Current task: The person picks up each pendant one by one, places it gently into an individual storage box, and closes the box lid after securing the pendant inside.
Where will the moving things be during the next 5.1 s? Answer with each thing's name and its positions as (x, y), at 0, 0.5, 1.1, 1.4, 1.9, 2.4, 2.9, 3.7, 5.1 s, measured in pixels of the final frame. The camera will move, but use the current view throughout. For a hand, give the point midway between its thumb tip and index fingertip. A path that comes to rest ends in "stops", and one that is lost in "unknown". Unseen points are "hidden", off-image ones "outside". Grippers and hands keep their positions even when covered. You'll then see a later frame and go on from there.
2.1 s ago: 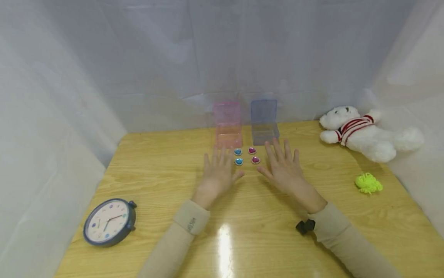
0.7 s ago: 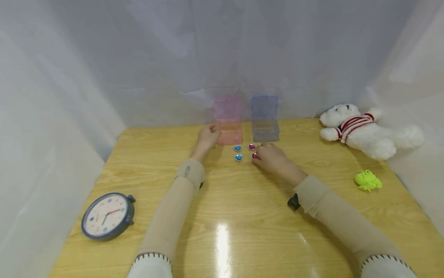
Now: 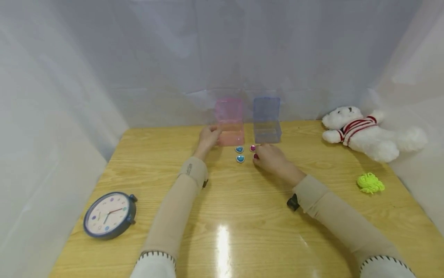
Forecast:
magenta heart pendant: (256, 157) (251, 151) (241, 137) (232, 134) (227, 132) (227, 133) (226, 140) stops
right hand: (252, 158) (242, 152) (233, 139) (225, 136) (220, 132) (220, 133) (224, 126) (241, 139) (246, 150)

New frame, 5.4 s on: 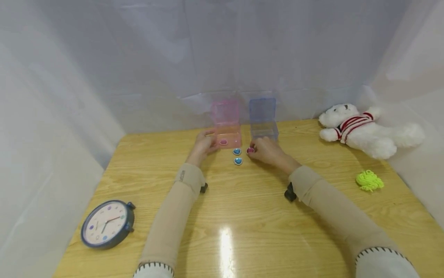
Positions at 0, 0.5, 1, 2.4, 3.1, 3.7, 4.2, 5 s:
magenta heart pendant: (251, 151) (248, 141) (241, 132) (229, 127) (232, 135) stops
left hand: (211, 134) (211, 134) (211, 135) (210, 135) (210, 134) (206, 132) (223, 136) (236, 160)
right hand: (243, 152) (241, 143) (234, 135) (223, 130) (225, 123) (244, 120) (264, 127) (265, 131)

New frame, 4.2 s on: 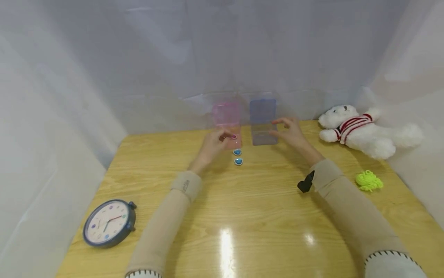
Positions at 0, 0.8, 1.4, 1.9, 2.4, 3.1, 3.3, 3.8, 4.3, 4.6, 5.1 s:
blue heart pendant: (239, 161) (239, 161) (239, 157) (246, 141) (253, 132) (259, 131) (259, 131) (259, 139) stops
left hand: (224, 137) (237, 160) (236, 156) (243, 142) (250, 133) (254, 133) (254, 133) (251, 131) (251, 126) (249, 132) (239, 145)

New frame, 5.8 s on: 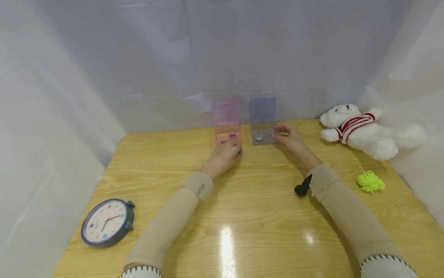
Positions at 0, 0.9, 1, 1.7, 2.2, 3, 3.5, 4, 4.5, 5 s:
blue heart pendant: (239, 152) (241, 153) (241, 153) (241, 151) (246, 143) (252, 132) (257, 130) (262, 128) (265, 126) (269, 138)
left hand: (234, 147) (235, 154) (235, 153) (238, 151) (241, 143) (248, 133) (252, 131) (257, 130) (259, 129) (260, 128)

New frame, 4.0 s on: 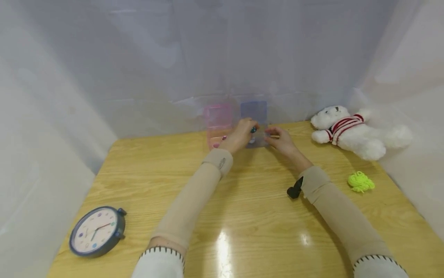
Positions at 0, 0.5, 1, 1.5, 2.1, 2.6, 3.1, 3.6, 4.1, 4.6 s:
blue heart pendant: (254, 130) (256, 129) (261, 139) stops
left hand: (249, 132) (252, 131) (252, 130) (248, 130) (234, 118) (235, 114) (239, 116) (242, 123) (244, 126) (244, 127)
right hand: (258, 134) (258, 134) (258, 134) (258, 133) (261, 117) (260, 113) (264, 114) (262, 120) (262, 122) (262, 124)

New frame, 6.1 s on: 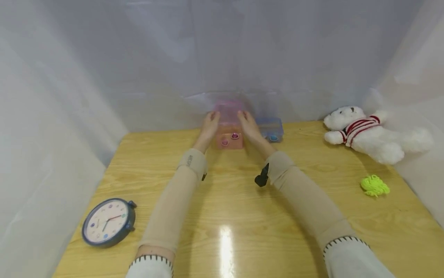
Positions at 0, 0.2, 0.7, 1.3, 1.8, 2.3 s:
left hand: (212, 113) (212, 111) (213, 118) (215, 124) stops
right hand: (236, 112) (236, 112) (234, 118) (232, 124) stops

